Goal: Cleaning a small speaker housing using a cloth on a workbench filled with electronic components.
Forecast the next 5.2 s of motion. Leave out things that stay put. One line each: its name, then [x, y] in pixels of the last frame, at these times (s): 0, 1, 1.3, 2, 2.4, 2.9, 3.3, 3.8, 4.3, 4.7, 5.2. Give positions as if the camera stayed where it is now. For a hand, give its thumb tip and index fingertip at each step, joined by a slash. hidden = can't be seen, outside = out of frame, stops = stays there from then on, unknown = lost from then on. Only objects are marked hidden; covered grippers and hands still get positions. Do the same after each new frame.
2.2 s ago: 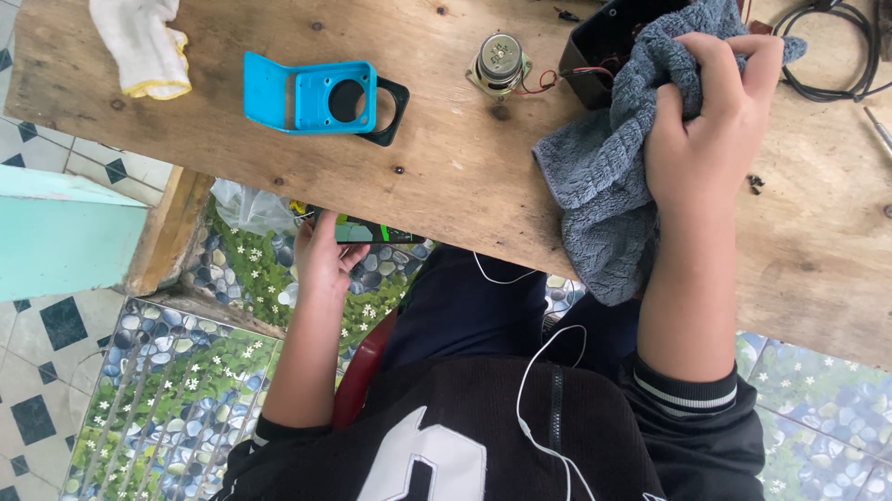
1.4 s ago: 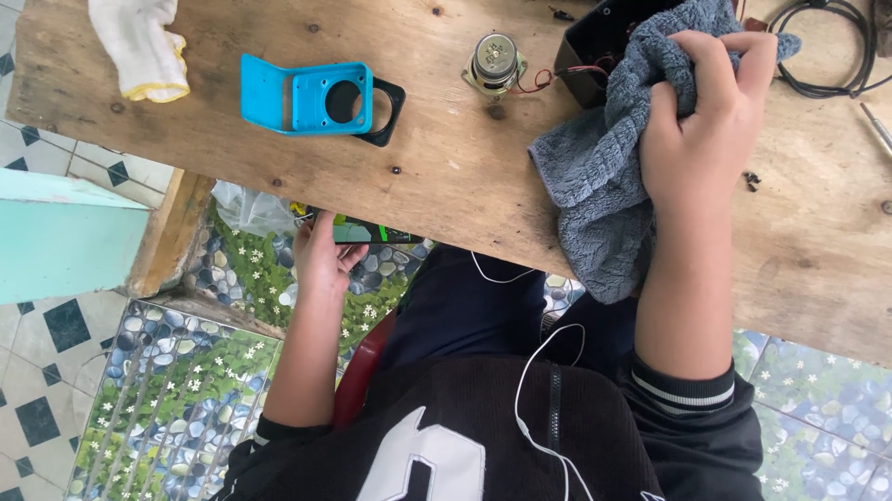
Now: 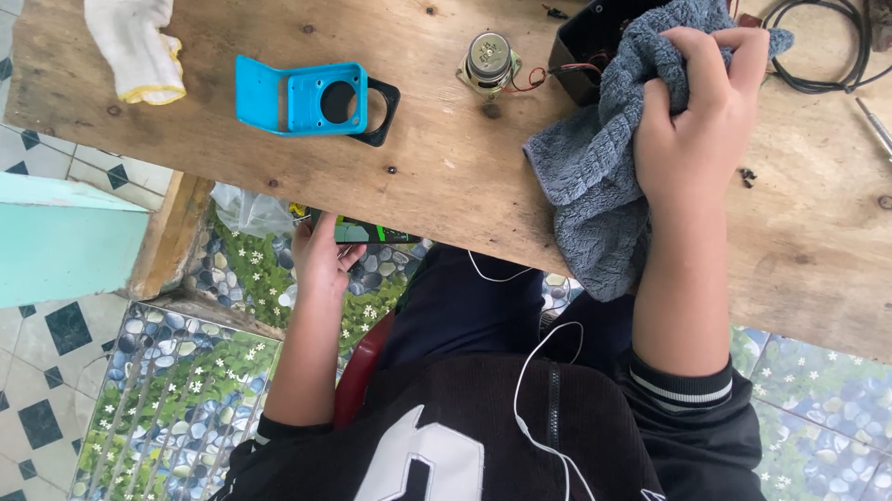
smartphone: [365, 230] [366, 230] [365, 230] [364, 230] [365, 230] [365, 233] [363, 229] [364, 224] [364, 225] [362, 227] [387, 229]
left hand: [334, 198]/[324, 210] [333, 199]/[327, 216] [335, 200]/[325, 212] [332, 197]/[323, 209] [331, 200]/[327, 213] [331, 209]/[327, 221] [308, 213]/[313, 212] [321, 215]/[314, 211] [369, 219]/[340, 219] [369, 199]/[332, 205] [341, 216]/[320, 219]

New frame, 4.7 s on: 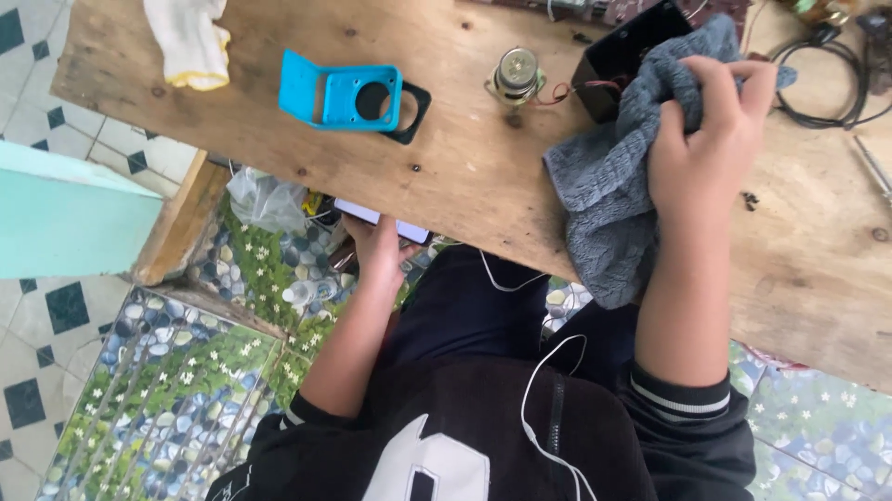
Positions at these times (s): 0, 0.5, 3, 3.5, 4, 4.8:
gray cleaning cloth: [620, 173] [626, 175] hidden hidden outside [604, 183]
black speaker housing: [624, 58] [624, 58] [624, 58] [624, 58] [622, 75] [607, 79]
smartphone: [382, 221] [403, 227] hidden hidden hidden hidden
left hand: [393, 194]/[353, 199] [362, 209]/[341, 212] [662, 106]/[671, 118] [526, 87]/[539, 18] [614, 107]/[650, 9] [577, 89]/[636, 26]

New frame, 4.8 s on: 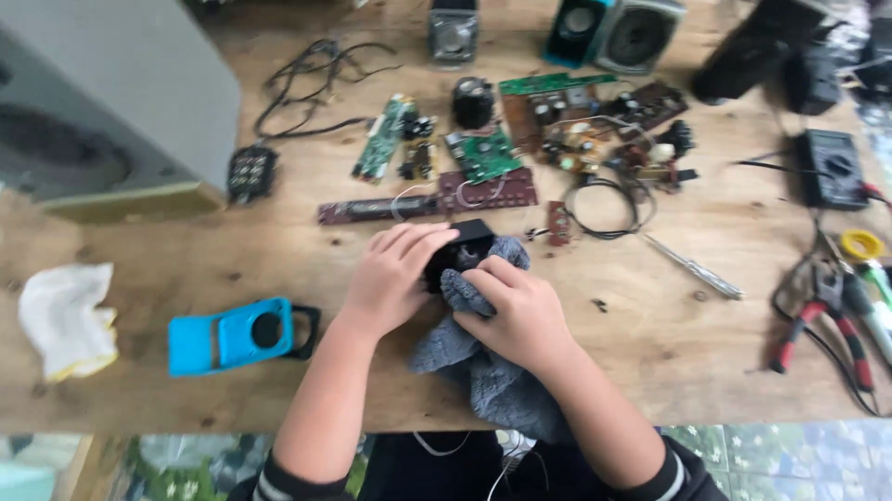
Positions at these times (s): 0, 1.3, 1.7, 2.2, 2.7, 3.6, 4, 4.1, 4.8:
gray cleaning cloth: [481, 351] [477, 354] [476, 352] [480, 348] [490, 337] [501, 319] [516, 341] [515, 329] [464, 332]
black speaker housing: [460, 250] [459, 240] [463, 238] [462, 228] [448, 219] [426, 249] [415, 254] stops
left hand: [434, 278]/[452, 236] [429, 259]/[455, 231] [421, 262]/[454, 233] [439, 250]/[450, 241] [442, 256]/[435, 245] [405, 241]/[406, 210] [381, 246]/[384, 216] [382, 247]/[388, 217] [415, 238]/[424, 226]
right hand: [458, 312]/[463, 281] [461, 307]/[462, 265] [462, 308]/[459, 262] [457, 286]/[467, 250] [458, 232]/[470, 221] [504, 221]/[505, 210] [488, 253]/[502, 229] [517, 234]/[516, 220] [459, 285]/[452, 231]

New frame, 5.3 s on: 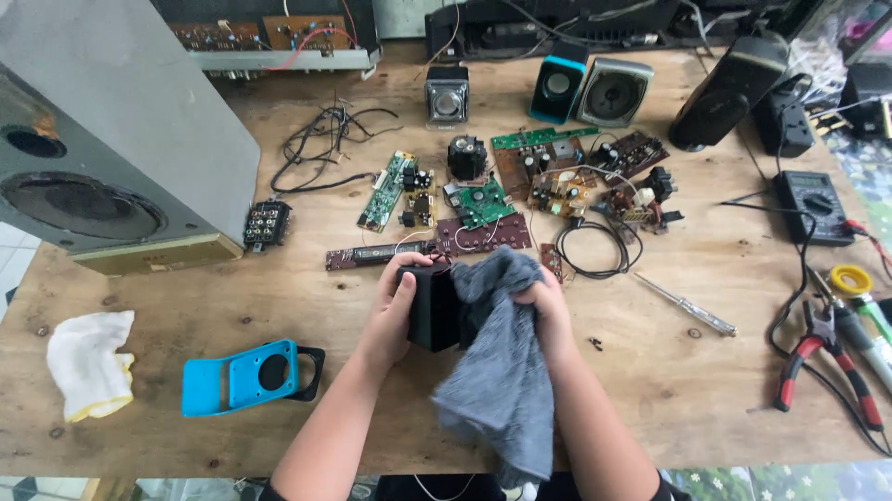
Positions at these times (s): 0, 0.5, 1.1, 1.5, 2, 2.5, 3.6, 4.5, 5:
gray cleaning cloth: [502, 362] [469, 376] [487, 346] [475, 381] [477, 386] [477, 385] [481, 382] [478, 377] [475, 376]
black speaker housing: [435, 305] [428, 299] [424, 293] [417, 299] [428, 305] stops
left hand: [409, 272]/[434, 266] [416, 266]/[444, 258] [409, 264]/[434, 250] [412, 272]/[435, 260] [426, 279]/[446, 270] stops
right hand: [510, 296]/[505, 265] [461, 317]/[451, 275] [499, 301]/[492, 271] [465, 335]/[445, 295] [466, 333]/[464, 305] [468, 334]/[462, 308] [481, 333]/[472, 318] [479, 326]/[476, 320] [476, 324]/[469, 314]

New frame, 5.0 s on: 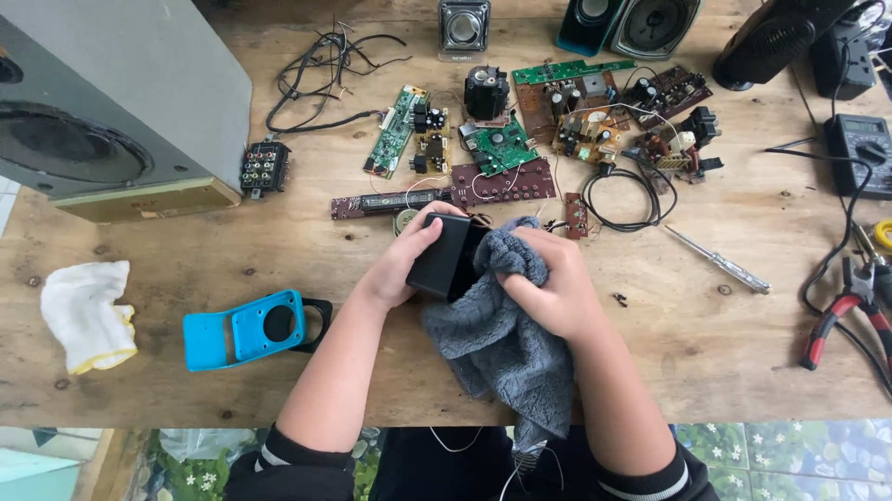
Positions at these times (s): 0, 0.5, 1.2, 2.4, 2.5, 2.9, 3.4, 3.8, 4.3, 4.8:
gray cleaning cloth: [499, 334] [500, 334] [504, 333] [487, 352] [492, 351] [486, 348] [483, 346] stops
black speaker housing: [446, 256] [445, 257] [449, 257] [444, 263] [446, 255] [445, 263] [443, 264] [444, 262] [440, 272] [446, 275]
left hand: [445, 225]/[471, 218] [444, 226]/[470, 218] [446, 225]/[471, 218] [448, 233]/[472, 227] [443, 229]/[468, 223] [451, 235]/[473, 230] [450, 233]/[472, 229] [446, 232]/[462, 233] [431, 244]/[446, 244] [426, 254]/[442, 254]
right hand: [501, 280]/[493, 269] [499, 278]/[493, 271] [505, 273]/[506, 266] [480, 316]/[480, 285] [490, 316]/[486, 285] [469, 313]/[482, 287] [473, 314]/[479, 284] [474, 312]/[476, 271] [479, 304]/[477, 270] [483, 303]/[480, 265]

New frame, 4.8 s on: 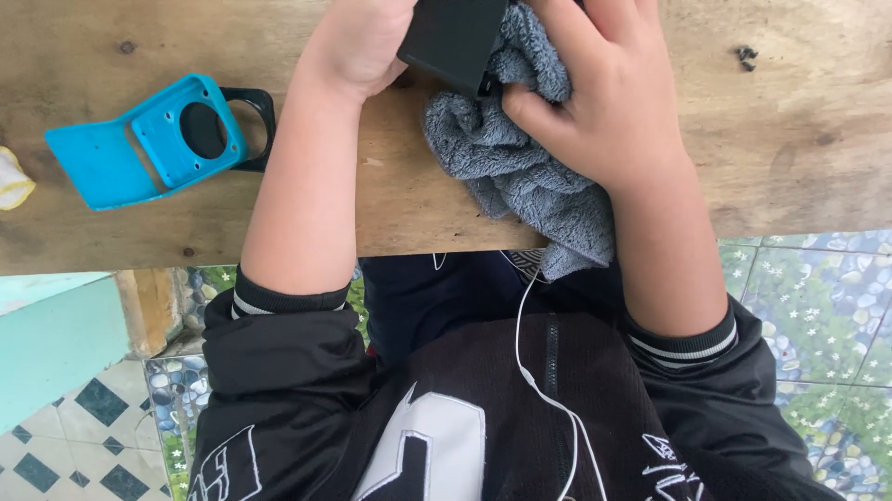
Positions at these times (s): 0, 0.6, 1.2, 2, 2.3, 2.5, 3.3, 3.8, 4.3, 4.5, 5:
gray cleaning cloth: [513, 153] [514, 152] [513, 155] [520, 146] [517, 147] [518, 140] [519, 172] [513, 168] [513, 177] [508, 174] [525, 182]
black speaker housing: [454, 31] [460, 34] [466, 37] [457, 30] [453, 31] [447, 16] outside outside outside outside [457, 3]
left hand: outside [381, 66]/[399, 61] [367, 59]/[388, 52] outside outside outside outside outside outside outside outside
right hand: [524, 81]/outside [527, 75]/outside [525, 78]/[545, 32] [540, 72]/[547, 8] [529, 70]/[547, 11] [533, 57]/outside [491, 91]/outside [501, 93]/[535, 44] [512, 113]/[538, 70] [498, 107]/[526, 57] [505, 112]/[549, 68]

